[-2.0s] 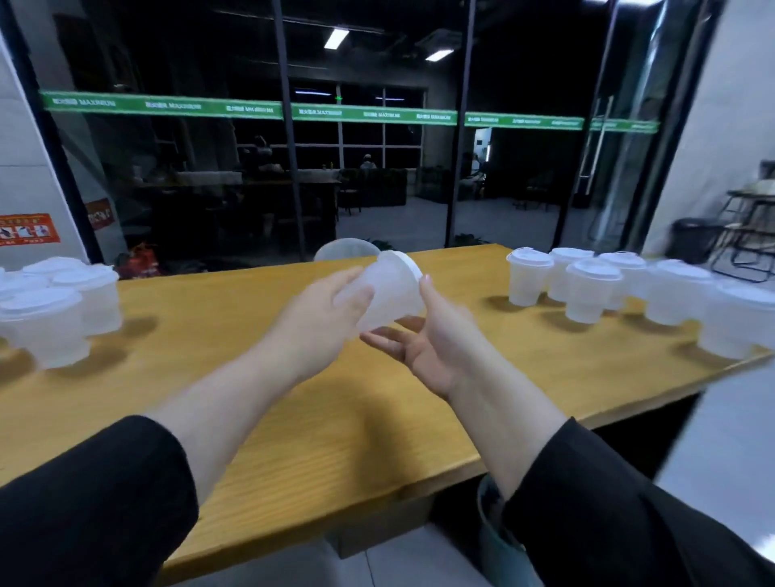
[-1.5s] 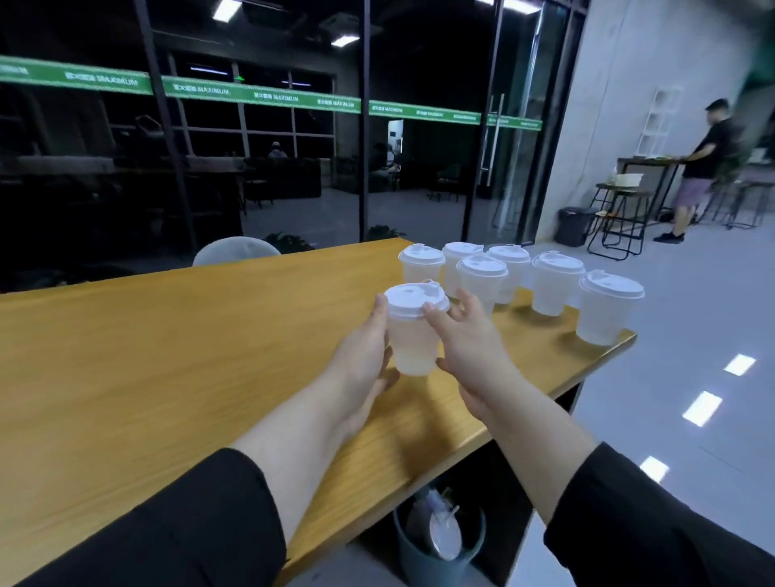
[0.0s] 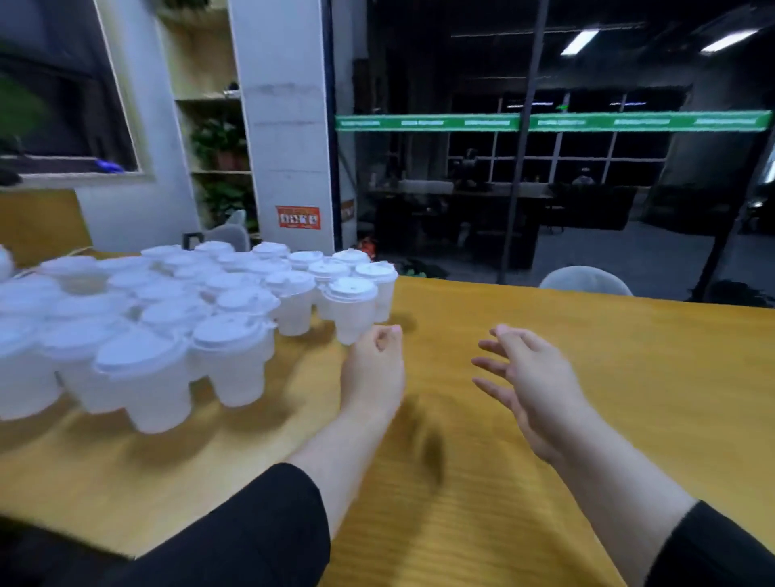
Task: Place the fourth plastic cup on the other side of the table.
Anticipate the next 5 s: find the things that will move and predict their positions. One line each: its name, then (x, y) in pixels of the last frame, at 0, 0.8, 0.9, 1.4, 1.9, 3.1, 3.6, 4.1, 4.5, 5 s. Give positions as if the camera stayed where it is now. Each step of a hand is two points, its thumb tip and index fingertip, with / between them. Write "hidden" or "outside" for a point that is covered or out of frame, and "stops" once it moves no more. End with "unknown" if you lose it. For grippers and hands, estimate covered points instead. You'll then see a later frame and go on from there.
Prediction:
translucent plastic cup with white lid: (352, 309) (352, 309) (363, 312) (448, 360) (470, 363) (473, 368) (471, 368) (468, 367) (468, 364) (460, 341)
left hand: (390, 326)/(405, 346) (314, 292)/(346, 293) (317, 292)/(354, 298) (400, 307)/(420, 307) (465, 323)/(480, 324) (459, 321)/(475, 329) (462, 324)/(473, 336) (462, 322)/(474, 334) (424, 303)/(453, 318) (448, 323)/(472, 340)
right hand: (500, 328)/(488, 332) (355, 295)/(362, 286) (360, 297)/(371, 284) (464, 342)/(459, 312) (502, 334)/(505, 324) (498, 351)/(494, 349) (497, 346)/(494, 351) (485, 354)/(488, 355) (448, 367)/(469, 306) (451, 311)/(468, 269)

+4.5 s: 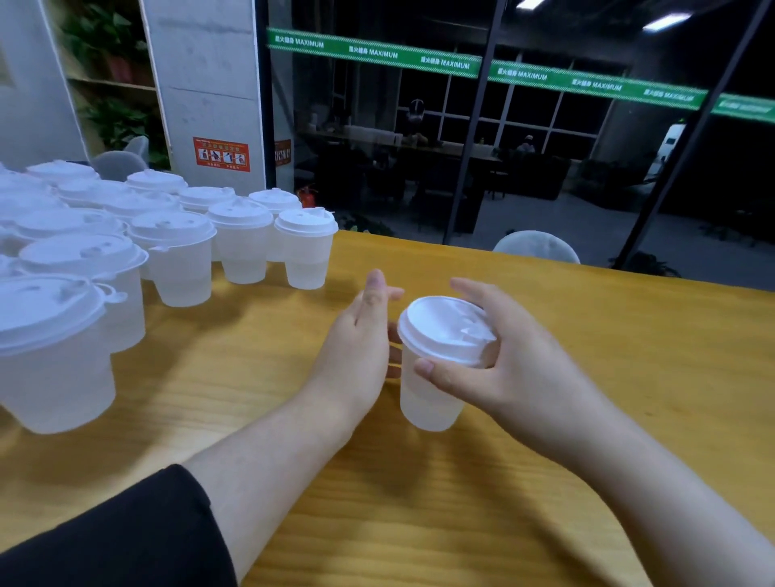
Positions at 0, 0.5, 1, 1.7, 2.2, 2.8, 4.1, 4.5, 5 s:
translucent plastic cup with white lid: (441, 361) (423, 324) (436, 321) (430, 313) outside hidden outside outside outside
left hand: (379, 267)/(416, 290) (411, 297)/(442, 322) (402, 291)/(433, 325) (395, 269)/(395, 305) outside/(773, 96) unknown
right hand: (414, 370)/(445, 274) (428, 284)/(450, 217) (450, 289)/(467, 238) (469, 297)/(464, 272) (737, 308)/(575, 305) outside outside outside outside

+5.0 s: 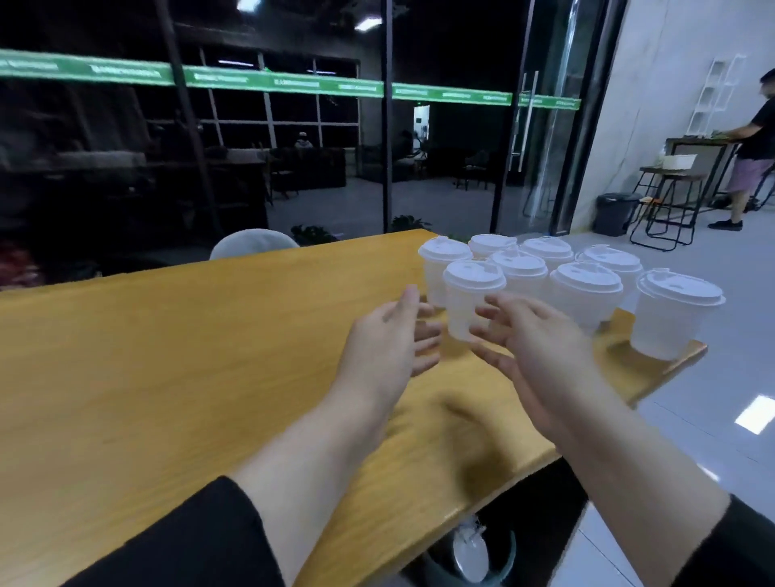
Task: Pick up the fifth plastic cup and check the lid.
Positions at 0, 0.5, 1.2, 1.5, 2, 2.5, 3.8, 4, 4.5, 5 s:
left hand: (411, 286)/(438, 314) outside outside outside outside outside outside outside outside outside
right hand: (499, 299)/(482, 303) outside outside outside outside outside outside outside outside outside

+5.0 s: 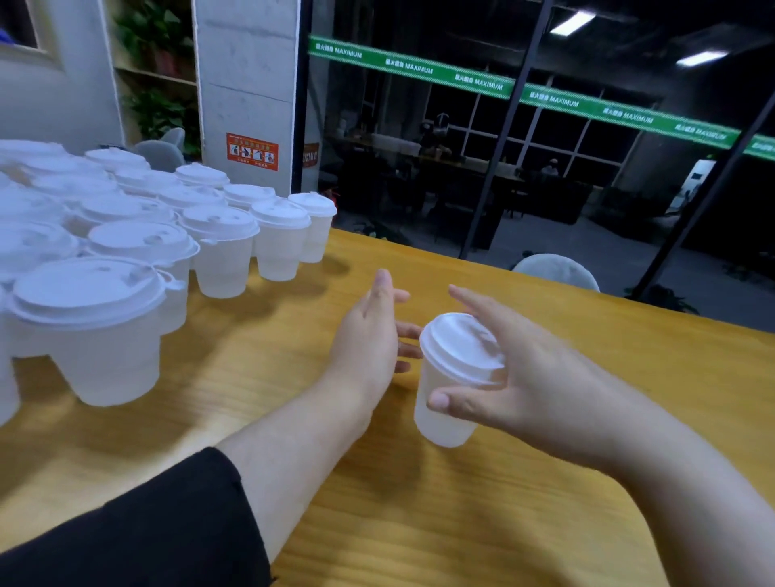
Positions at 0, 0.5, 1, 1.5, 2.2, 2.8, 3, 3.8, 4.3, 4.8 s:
translucent plastic cup with white lid: (457, 378) (477, 343) (481, 348) (482, 328) (650, 287) outside outside outside outside outside
left hand: (383, 267)/(418, 294) (450, 317)/(480, 337) (446, 316)/(467, 339) (431, 285)/(440, 323) outside/(687, 187) outside outside outside outside outside
right hand: (427, 408)/(439, 281) (475, 324)/(502, 250) (491, 311)/(503, 251) (521, 301)/(516, 260) outside/(650, 348) outside outside outside outside outside

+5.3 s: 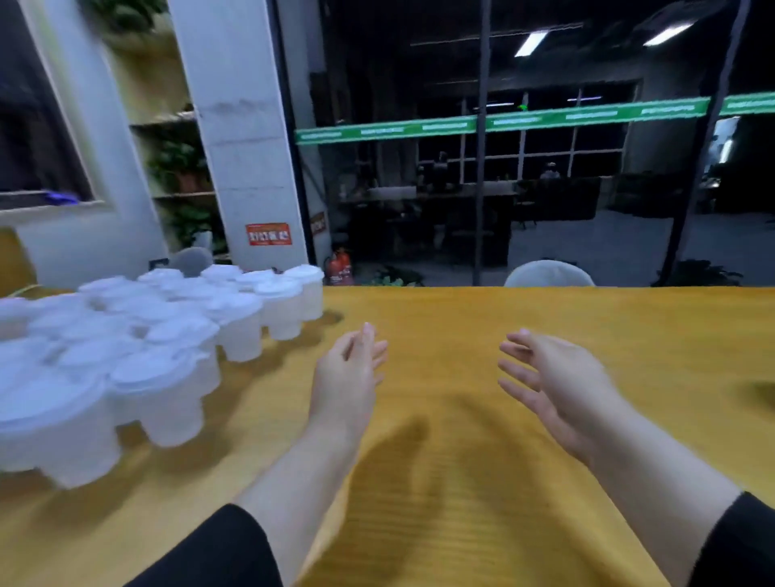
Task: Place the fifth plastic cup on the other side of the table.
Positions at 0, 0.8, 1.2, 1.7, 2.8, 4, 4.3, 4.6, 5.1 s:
translucent plastic cup with white lid: (161, 395) (146, 390) (345, 362) (403, 368) (409, 377) (403, 374) (407, 350) (416, 356) (417, 354)
left hand: (365, 326)/(384, 336) (142, 385)/(146, 363) (312, 326)/(330, 338) (380, 322)/(385, 316) (397, 338)/(419, 340) (361, 315)/(398, 331) (391, 331)/(426, 351) (400, 335)/(421, 357) (399, 332)/(416, 355)
right hand: (516, 336)/(508, 340) (160, 386)/(163, 377) (356, 374)/(369, 346) (420, 382)/(446, 342) (435, 347)/(427, 353) (381, 371)/(401, 317) (386, 330)/(417, 289) (401, 336)/(411, 297) (400, 332)/(412, 298)

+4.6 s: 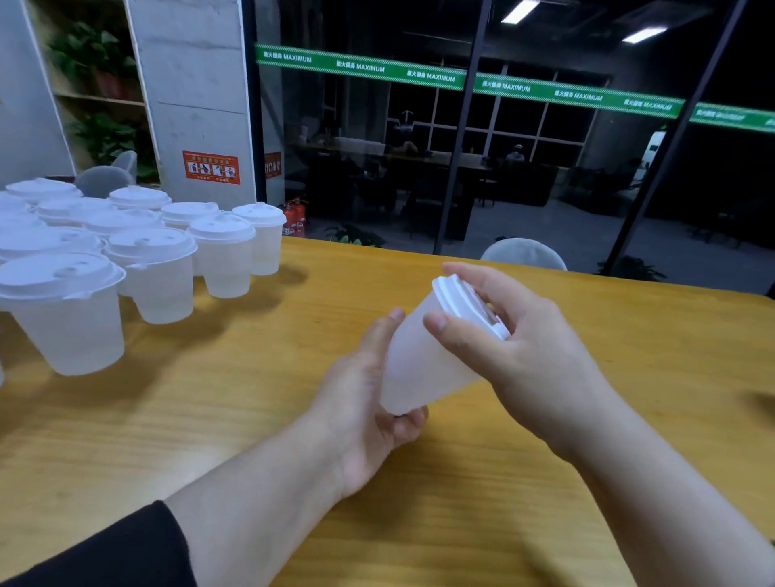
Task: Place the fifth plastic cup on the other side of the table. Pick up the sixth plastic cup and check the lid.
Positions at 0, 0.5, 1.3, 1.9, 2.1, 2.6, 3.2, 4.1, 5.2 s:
translucent plastic cup with white lid: (438, 346) (440, 343) (528, 249) (707, 373) (704, 405) outside outside outside hidden
left hand: (409, 312)/(430, 342) (408, 307)/(425, 339) (717, 134)/(612, 138) outside/(752, 181) outside/(654, 279) outside outside (760, 370)/(722, 370) (10, 294)/outside
right hand: (441, 319)/(440, 260) (434, 312)/(443, 261) (612, 285)/(482, 282) outside/(582, 387) outside/(649, 388) outside outside outside (145, 268)/(108, 292)

